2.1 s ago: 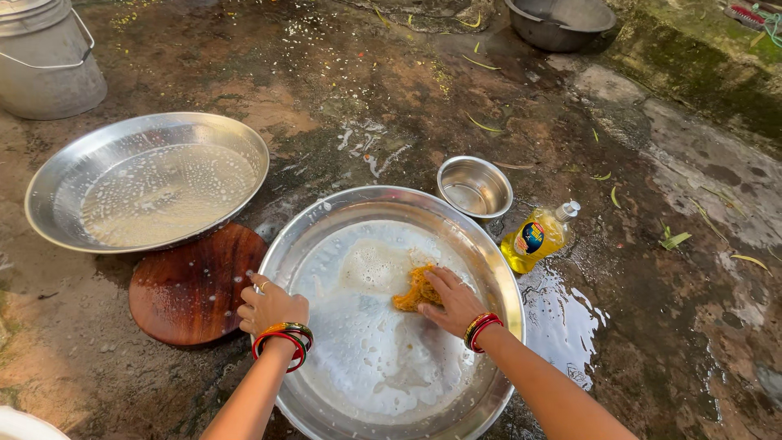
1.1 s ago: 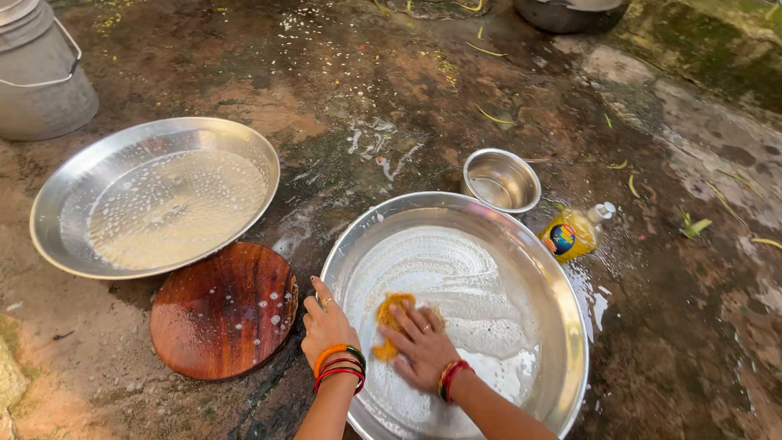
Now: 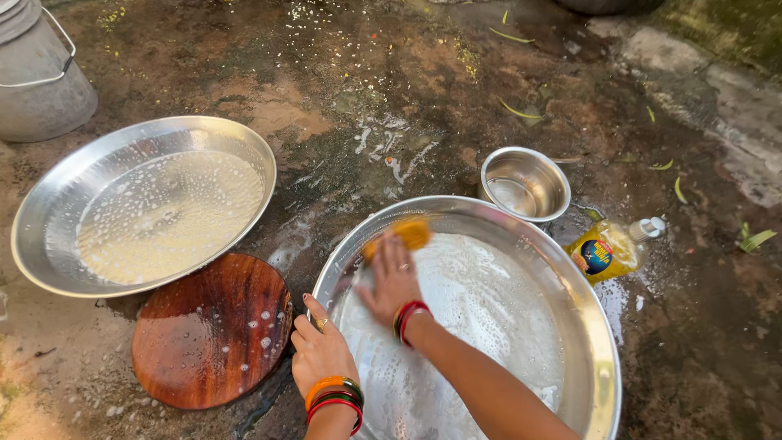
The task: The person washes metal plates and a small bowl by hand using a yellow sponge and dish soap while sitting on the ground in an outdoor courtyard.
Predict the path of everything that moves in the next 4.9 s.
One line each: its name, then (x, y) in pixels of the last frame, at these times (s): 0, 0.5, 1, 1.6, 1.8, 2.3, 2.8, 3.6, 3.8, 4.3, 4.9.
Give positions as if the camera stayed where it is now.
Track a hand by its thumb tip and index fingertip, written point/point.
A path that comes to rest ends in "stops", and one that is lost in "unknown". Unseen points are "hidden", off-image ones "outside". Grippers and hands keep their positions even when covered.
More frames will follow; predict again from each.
large round steel plate: (464, 330) (460, 360) (447, 349) (454, 338) (453, 344) (423, 346) (410, 347) (380, 328) (354, 316) (326, 317) (285, 293)
yellow scrubbing sponge: (401, 237) (332, 414) (468, 321) (385, 229) (337, 264) (439, 410) stops
small steel bowl: (524, 185) (524, 185) (524, 185) (524, 185) (524, 185) (524, 185) (524, 185) (524, 185) (524, 185) (494, 220) (497, 219)
left hand: (326, 339)/(303, 297) (344, 415)/(305, 394) (322, 352)/(288, 337) (321, 346)/(291, 331) (323, 349)/(292, 331) (312, 377)/(276, 368) (298, 387)/(249, 370) (233, 314)/(240, 308) (202, 304)/(207, 300) (156, 304)/(176, 300) (52, 273)/(72, 269)
right hand: (356, 285)/(377, 246) (341, 358)/(353, 337) (442, 287)/(456, 265) (377, 241)/(394, 213) (359, 284)/(358, 245) (490, 283)/(483, 275) (568, 266)/(567, 247) (538, 266)/(529, 248) (528, 258)/(527, 227) (493, 262)/(501, 250) (455, 294)/(458, 293)

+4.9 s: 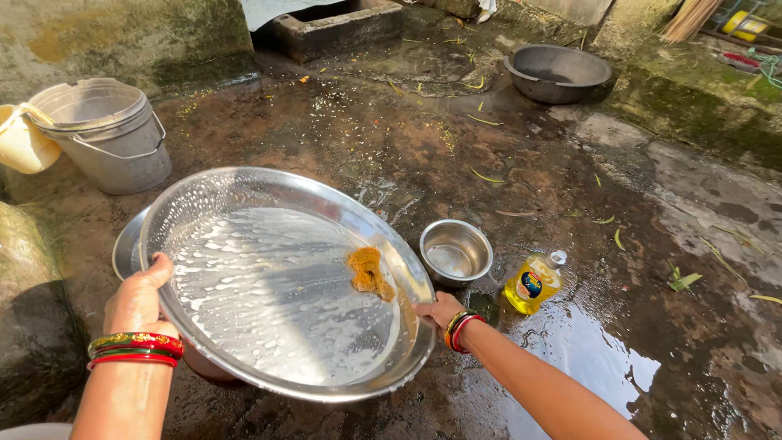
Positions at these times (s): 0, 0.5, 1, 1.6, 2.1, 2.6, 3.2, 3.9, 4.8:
large round steel plate: (286, 287) (345, 239) (300, 265) (279, 266) (335, 242) (401, 211) (426, 202) (433, 165) (441, 194)
yellow scrubbing sponge: (368, 271) (368, 271) (368, 271) (368, 271) (368, 271) (368, 271) (448, 245) (519, 221) (577, 28)
small steel bowl: (456, 252) (456, 252) (441, 250) (427, 264) stops
left hand: (165, 251)/(170, 254) (260, 188)/(248, 201) (204, 202)/(194, 214) (166, 202)/(157, 208) (279, 160)/(276, 184) (381, 120)/(378, 110) (462, 132)/(457, 105) (458, 145)/(467, 118) (400, 151)/(405, 144)
right hand: (416, 305)/(421, 306) (453, 270)/(448, 276) (451, 258)/(453, 264) (429, 299)/(440, 291) (408, 300)/(421, 316) (395, 306)/(407, 277) (396, 287)/(403, 282) (492, 236)/(482, 231) (475, 147)/(482, 140)

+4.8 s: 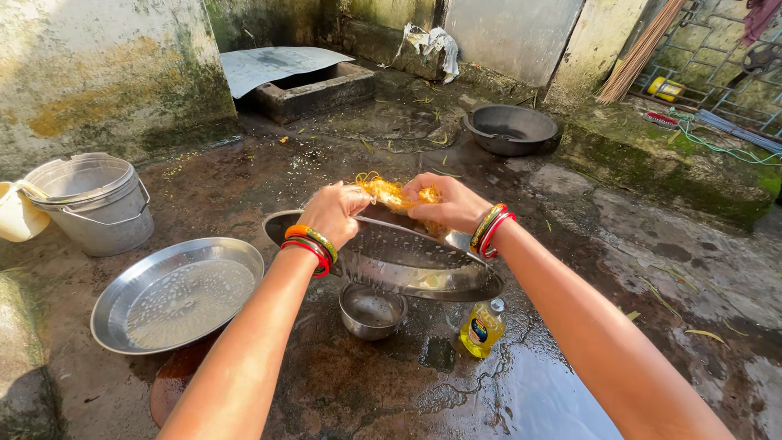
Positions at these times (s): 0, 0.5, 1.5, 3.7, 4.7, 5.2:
large round steel plate: (385, 254) (357, 258) (292, 312) (291, 300) stops
yellow scrubbing sponge: (391, 193) (358, 187) (329, 294) (370, 241) (223, 244) (294, 280)
left hand: (348, 218)/(351, 213) (295, 208)/(300, 208) (185, 278)/(189, 277) (184, 270)/(188, 270) (184, 261)/(187, 262) (186, 264)/(192, 268)
right hand: (412, 213)/(419, 206) (388, 209)/(369, 177) (330, 281)/(343, 270) (372, 242)/(386, 233) (245, 287)/(242, 250) (304, 316)/(311, 283)

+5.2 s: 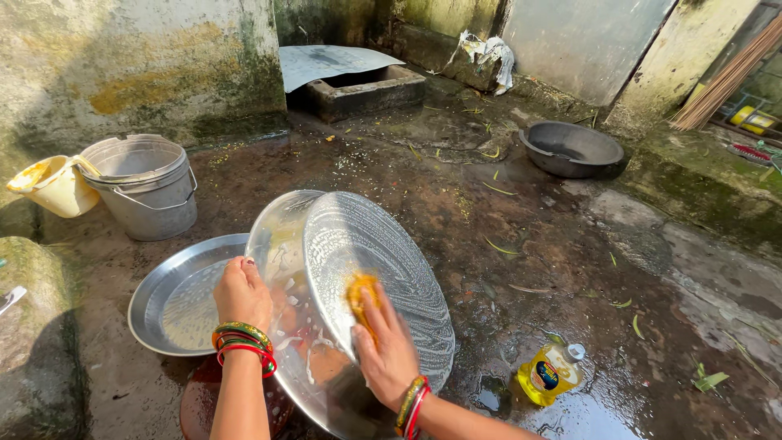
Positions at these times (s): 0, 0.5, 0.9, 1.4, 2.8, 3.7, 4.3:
large round steel plate: (352, 312) (365, 310) (348, 301) (326, 299) (374, 330) (383, 325) (388, 320)
yellow scrubbing sponge: (362, 295) (412, 291) (445, 335) (444, 364) (377, 223) (342, 247) (368, 248)
left hand: (248, 259)/(251, 264) (278, 251)/(284, 261) (259, 245)/(260, 252) (238, 245)/(236, 247) (335, 284)/(316, 274) (319, 278)/(314, 282) (314, 265)/(309, 295)
right hand: (362, 332)/(370, 296) (417, 318)/(422, 290) (441, 339)/(445, 335) (436, 377)/(453, 367) (392, 235)/(386, 217) (345, 262)/(340, 237) (356, 229)/(362, 230)

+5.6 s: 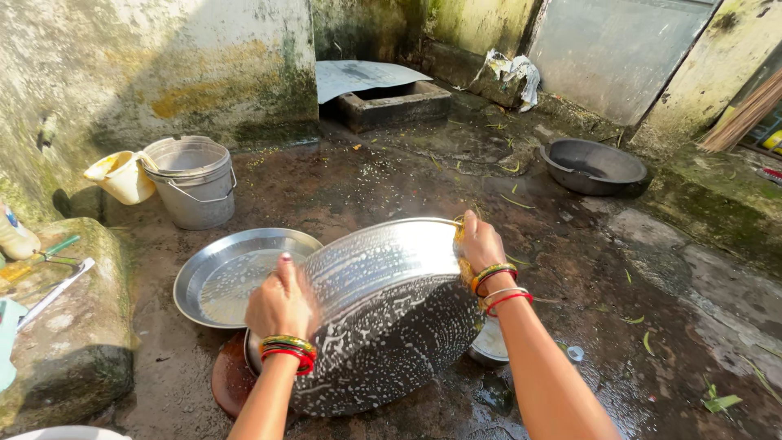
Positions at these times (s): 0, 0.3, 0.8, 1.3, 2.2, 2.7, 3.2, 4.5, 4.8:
large round steel plate: (370, 318) (365, 324) (350, 328) (348, 321) (358, 330) (354, 330) (378, 326) (355, 333) (349, 329)
yellow scrubbing sponge: (463, 248) (393, 259) (425, 282) (443, 271) (368, 297) (478, 326) (438, 262) (432, 266) (415, 248)
left hand: (285, 255)/(294, 289) (346, 235)/(332, 279) (289, 237)/(287, 281) (300, 234)/(297, 273) (320, 238)/(316, 276) (287, 246)/(285, 285) (315, 249)/(308, 294) (328, 239)/(314, 282) (327, 237)/(314, 272)
right hand: (467, 211)/(466, 233) (386, 222)/(396, 234) (425, 216)/(431, 241) (455, 235)/(457, 240) (342, 245)/(370, 250) (501, 259)/(494, 283) (428, 211)/(438, 236) (445, 218)/(446, 230) (425, 238)/(433, 240)

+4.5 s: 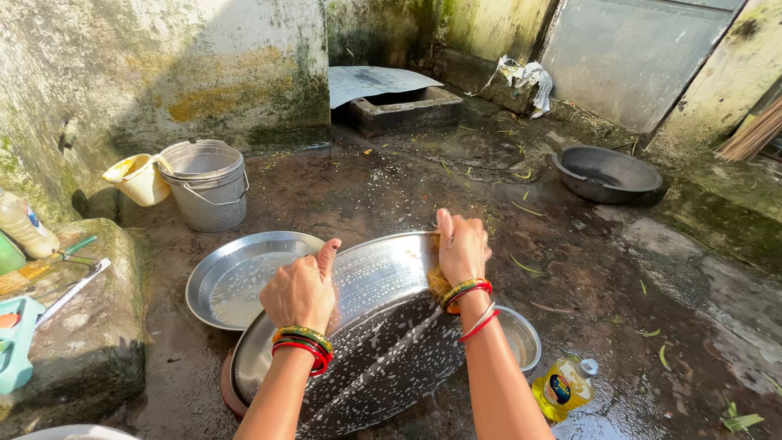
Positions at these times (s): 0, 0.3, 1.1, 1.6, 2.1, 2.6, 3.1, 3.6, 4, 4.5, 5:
yellow scrubbing sponge: (437, 269) (421, 251) (367, 274) (394, 262) (400, 262) (419, 253) (414, 253) (418, 251) (401, 255) (403, 257) (426, 246)
left hand: (333, 242)/(319, 285) (332, 240)/(319, 275) (343, 243)/(323, 268) (347, 242)/(329, 264) (354, 240)/(335, 263) (358, 241)/(337, 267) (353, 238)/(334, 266) (356, 240)/(336, 267) (353, 239)/(336, 264) (354, 242)/(336, 266) (354, 246)/(337, 270)
right hand: (451, 221)/(452, 233) (431, 241)/(439, 243) (380, 244)/(380, 239) (396, 238)/(397, 234) (404, 238)/(405, 237) (415, 227)/(423, 231) (403, 226)/(417, 234) (406, 224)/(420, 233) (404, 224)/(416, 231) (409, 222)/(416, 231) (429, 228)/(437, 233)

